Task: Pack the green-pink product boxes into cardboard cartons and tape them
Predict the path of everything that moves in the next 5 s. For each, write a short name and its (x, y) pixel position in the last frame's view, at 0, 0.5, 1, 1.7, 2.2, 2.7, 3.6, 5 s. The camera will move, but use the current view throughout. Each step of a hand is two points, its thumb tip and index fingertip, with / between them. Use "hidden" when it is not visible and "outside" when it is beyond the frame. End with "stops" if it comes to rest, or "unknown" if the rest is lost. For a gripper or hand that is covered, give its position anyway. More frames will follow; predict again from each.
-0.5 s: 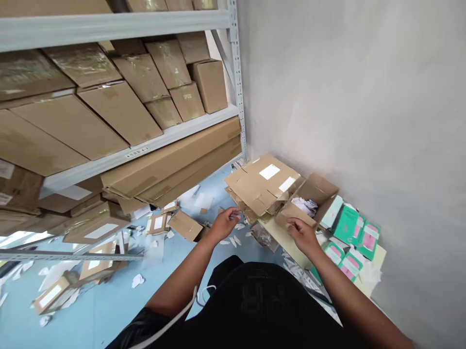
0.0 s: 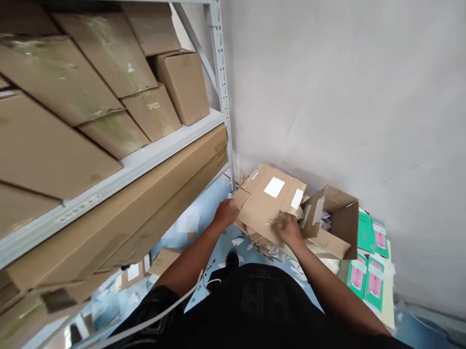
brown cardboard carton with white labels: (268, 200) (264, 199) (283, 191) outside outside outside outside outside
left hand: (237, 211)/(236, 203) (240, 201)/(240, 198) (237, 190)/(243, 184) (429, 319)/(412, 297) outside outside outside outside

